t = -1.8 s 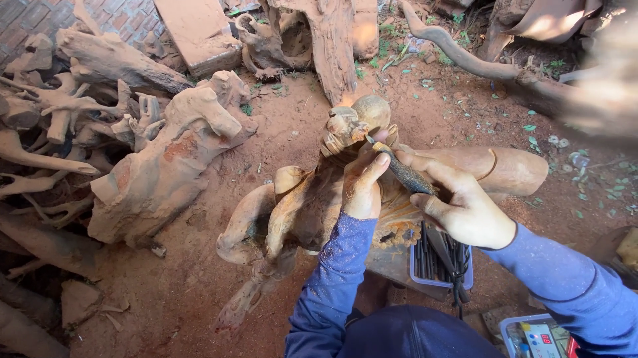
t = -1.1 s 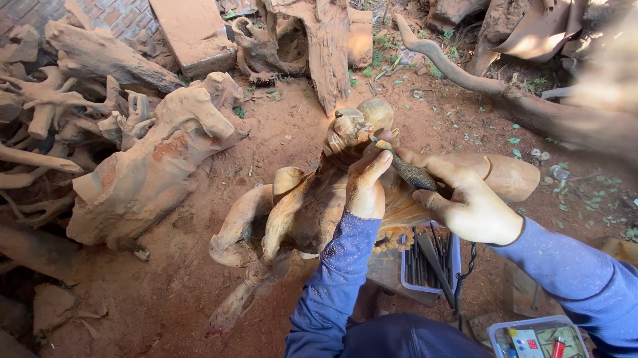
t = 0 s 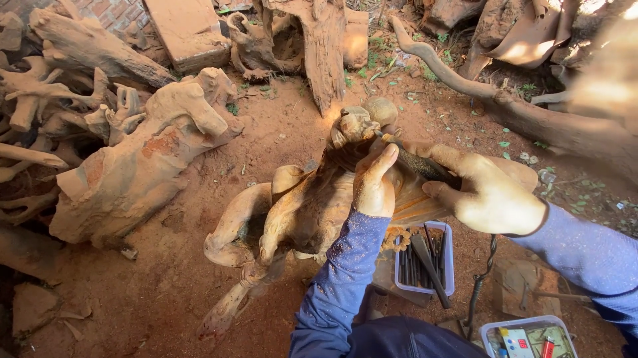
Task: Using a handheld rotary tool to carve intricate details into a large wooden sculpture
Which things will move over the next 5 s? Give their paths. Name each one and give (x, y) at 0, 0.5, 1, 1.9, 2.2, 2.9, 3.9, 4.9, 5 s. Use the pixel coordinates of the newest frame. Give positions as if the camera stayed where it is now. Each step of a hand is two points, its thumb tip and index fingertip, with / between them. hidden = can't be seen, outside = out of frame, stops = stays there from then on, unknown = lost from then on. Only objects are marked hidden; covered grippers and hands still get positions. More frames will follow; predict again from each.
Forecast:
black handheld rotary carving tool: (422, 165) (420, 166) (419, 183) (386, 184) (385, 188) (391, 187) (392, 189) (404, 180) (401, 181)
left hand: (394, 149)/(394, 140) (393, 150)/(394, 133) (396, 163)/(399, 143) (374, 159)/(386, 149) (371, 161)/(385, 152) (374, 164)/(388, 154) (377, 159)/(391, 154) (395, 151)/(406, 144) (391, 150)/(402, 144)
right hand: (425, 187)/(404, 152) (426, 190)/(404, 149) (424, 208)/(410, 164) (384, 198)/(381, 162) (380, 198)/(376, 163) (385, 196)/(379, 165) (388, 203)/(379, 160) (392, 189)/(390, 141) (390, 190)/(388, 138)

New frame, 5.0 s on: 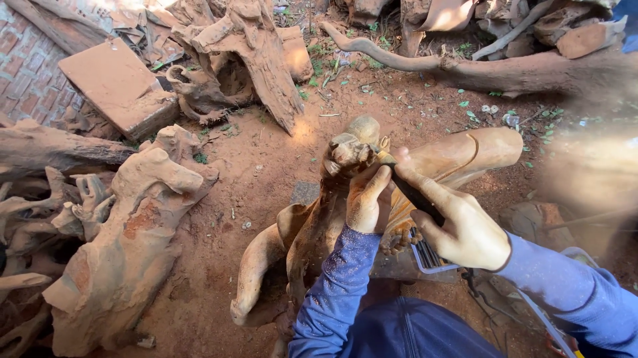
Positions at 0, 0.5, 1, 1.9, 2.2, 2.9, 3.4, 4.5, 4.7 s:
black handheld rotary carving tool: (416, 195) (412, 196) (420, 171) (411, 153) (411, 152) (405, 158) (405, 160) (394, 220) (376, 218)
left hand: (391, 165)/(399, 156) (392, 174)/(401, 161) (405, 172)/(401, 159) (402, 151)/(390, 142) (401, 150)/(389, 141) (392, 163)/(388, 144) (392, 165)/(388, 147) (394, 194)/(395, 188) (385, 190)/(384, 186)
right hand: (413, 210)/(392, 162) (418, 214)/(399, 170) (423, 183)/(417, 168) (420, 161)/(401, 147) (420, 162)/(402, 148) (417, 166)/(400, 150) (414, 167)/(400, 152) (386, 237)/(395, 194) (366, 232)/(383, 192)

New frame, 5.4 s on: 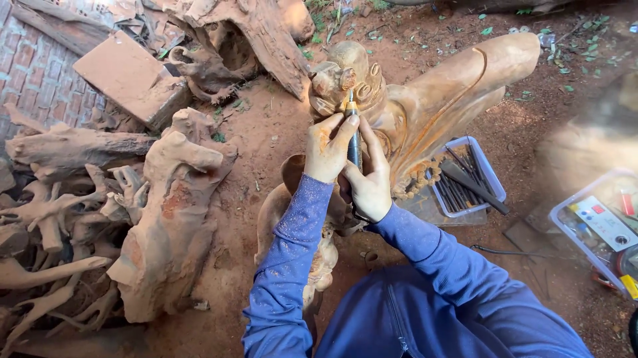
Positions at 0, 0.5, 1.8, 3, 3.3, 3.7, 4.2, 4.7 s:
black handheld rotary carving tool: (354, 147) (360, 145) (383, 132) (386, 107) (385, 105) (388, 98) stops
left hand: (357, 117)/(359, 123) (362, 117)/(364, 117) (385, 103)/(384, 95) (369, 99)/(373, 90) (368, 100)/(373, 90) (371, 105)/(378, 91) (371, 102)/(383, 116) (371, 102)/(385, 116)
right hand: (346, 160)/(364, 111) (355, 158)/(369, 109) (379, 159)/(383, 117) (393, 115)/(363, 109) (389, 114)/(357, 110) (410, 96)/(369, 103) (409, 91)/(371, 96) (407, 93)/(373, 94)

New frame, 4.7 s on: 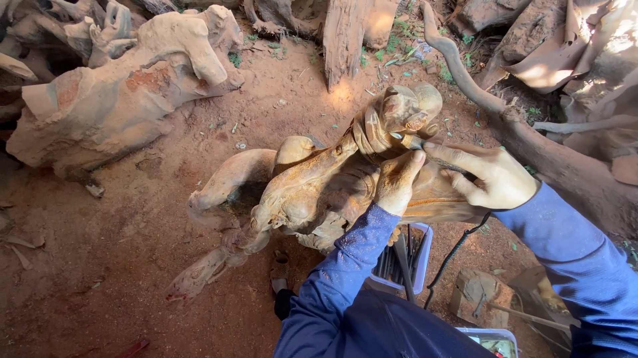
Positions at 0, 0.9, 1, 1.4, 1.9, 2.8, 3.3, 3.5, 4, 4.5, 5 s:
black handheld rotary carving tool: (441, 159) (368, 169) (365, 168) (362, 166) (359, 176) (461, 281) (458, 274) (449, 263) (420, 207) (400, 183) (402, 184)
left hand: (421, 152)/(420, 173) (379, 135)/(390, 136) (379, 133)/(392, 132) (384, 134)/(397, 134) (382, 148)/(390, 151) (306, 311)/(311, 310) outside/(262, 354) (287, 308)/(284, 302) (428, 194)/(434, 185) (411, 155)/(414, 140) (406, 145)/(418, 143)
right hand: (454, 169)/(429, 148) (354, 184)/(386, 139) (352, 180)/(384, 139) (345, 177)/(388, 140) (344, 189)/(384, 158) (444, 294)/(446, 279) (449, 290)/(470, 261) (441, 282)/(460, 251) (416, 224)/(439, 188) (404, 205)/(425, 173) (405, 210)/(424, 181)

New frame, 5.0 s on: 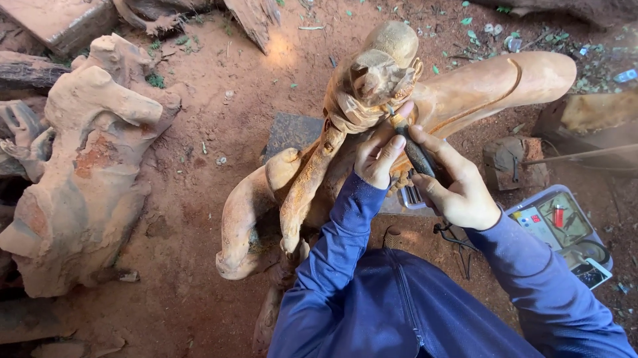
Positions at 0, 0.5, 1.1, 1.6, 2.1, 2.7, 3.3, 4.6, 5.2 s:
black handheld rotary carving tool: (418, 157) (416, 156) (421, 157) (423, 158) (418, 157) (411, 158) (403, 159) (399, 160) (435, 155)
left hand: (408, 126)/(417, 113) (401, 137)/(409, 109) (404, 135)/(409, 111) (405, 136)/(414, 123) (402, 137)/(412, 117) (395, 135)/(405, 113) (386, 131)/(398, 106) (395, 135)/(408, 127) (413, 137)/(426, 127)
right hand: (430, 173)/(434, 132) (430, 173)/(431, 131) (430, 172)/(430, 130) (429, 166)/(427, 124) (418, 171)/(414, 128) (409, 175)/(404, 131) (398, 178)/(397, 130) (395, 181)/(403, 130) (430, 169)/(415, 134)

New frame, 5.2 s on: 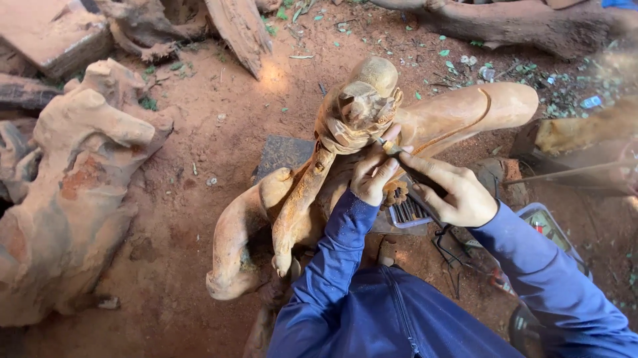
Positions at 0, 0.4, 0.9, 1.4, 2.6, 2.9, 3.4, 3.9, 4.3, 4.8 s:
black handheld rotary carving tool: (419, 173) (426, 166) (428, 162) (433, 158) (425, 170) (435, 161) (434, 148) (464, 191) (497, 196) (495, 150)
left hand: (399, 157)/(410, 148) (403, 148)/(412, 137) (403, 148)/(416, 132) (411, 148)/(415, 128) (421, 149)/(428, 140) (426, 140)/(430, 125) (415, 131)/(417, 120) (469, 176)/(466, 164) (462, 165)/(480, 161) (452, 123)/(461, 113)
right hand: (415, 186)/(400, 154) (422, 177)/(401, 148) (426, 175)/(406, 149) (426, 171)/(412, 146) (424, 179)/(424, 142) (429, 174)/(430, 137) (435, 161)/(434, 124) (461, 208)/(456, 175) (528, 198)/(490, 180) (487, 160)/(478, 138)

